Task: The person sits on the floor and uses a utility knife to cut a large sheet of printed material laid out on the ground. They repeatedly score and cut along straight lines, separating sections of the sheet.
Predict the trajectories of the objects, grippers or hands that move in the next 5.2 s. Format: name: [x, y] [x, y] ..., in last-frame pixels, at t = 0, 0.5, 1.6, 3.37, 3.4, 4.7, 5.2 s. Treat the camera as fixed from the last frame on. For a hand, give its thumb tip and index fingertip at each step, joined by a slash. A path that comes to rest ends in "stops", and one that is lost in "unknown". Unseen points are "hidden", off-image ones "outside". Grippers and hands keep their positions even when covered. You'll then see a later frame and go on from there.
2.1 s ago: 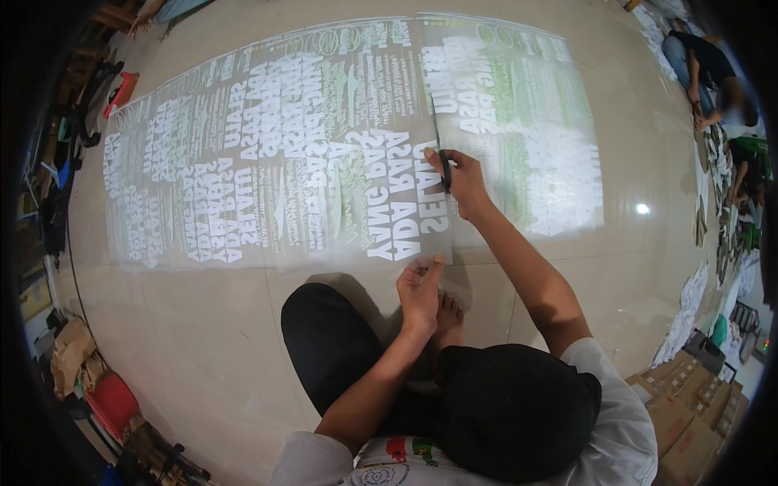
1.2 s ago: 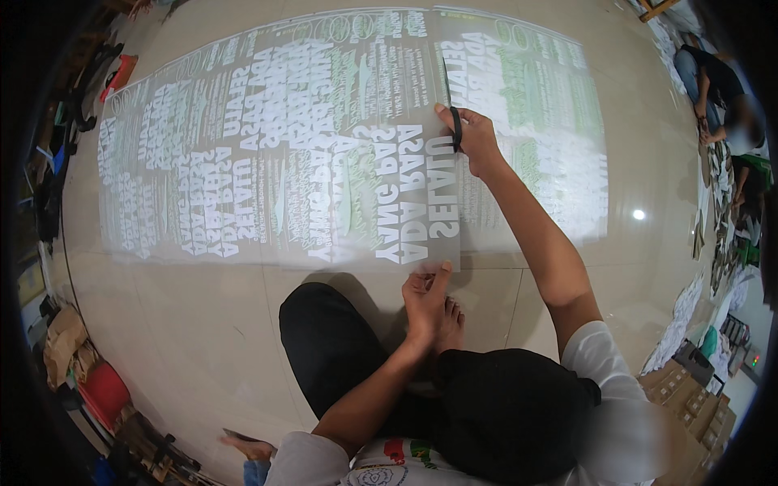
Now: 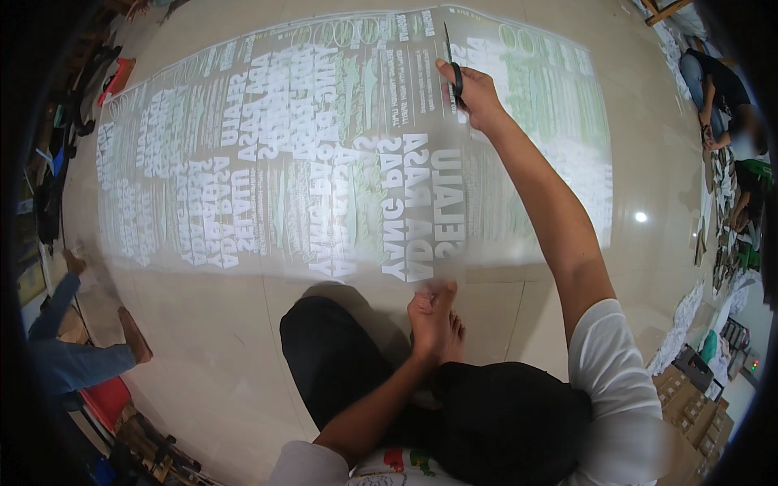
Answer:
black-handled scissors: [455, 70] [450, 9] [607, 170] [559, 141] [565, 142] [361, 307] [357, 304]
long translucent printed film sheet: [337, 151] [311, 143] [273, 146] [324, 153] [334, 153] [296, 157] [293, 156]
short printed film piece: hidden [534, 140] [525, 144] [565, 158] [565, 158] hidden hidden
left hand: [450, 283]/[450, 288] [449, 284]/[447, 294] [370, 258]/[346, 263] [341, 270]/[345, 257] [343, 269]/[347, 257] [335, 259]/[339, 265] [339, 258]/[341, 268]
right hand: [437, 63]/[442, 76] outside/[440, 14] [592, 177]/[600, 168] [535, 149]/[547, 138] [540, 150]/[551, 139] [349, 318]/[355, 312] [342, 311]/[352, 306]

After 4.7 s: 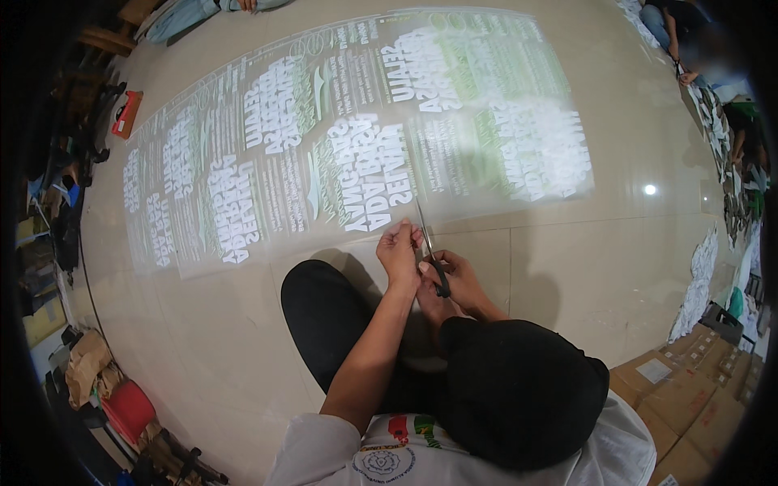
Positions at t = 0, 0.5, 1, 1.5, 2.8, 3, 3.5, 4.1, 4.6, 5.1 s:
black-handled scissors: [433, 256] [430, 254] [429, 253] [431, 248] [430, 225] [430, 215] [425, 194] [420, 175] [415, 154] [410, 131]
long translucent printed film sheet: [365, 140] [363, 139] [362, 139] [361, 139] [360, 138] [358, 137] [351, 135] stops
right hand: [424, 265]/[426, 264] [419, 260]/[423, 259] [419, 258]/[424, 258] [419, 253]/[425, 254] [417, 222]/[423, 231] [416, 211]/[423, 224] [411, 190]/[419, 201] [404, 172]/[414, 183] [398, 150]/[410, 161] [393, 128]/[406, 139]

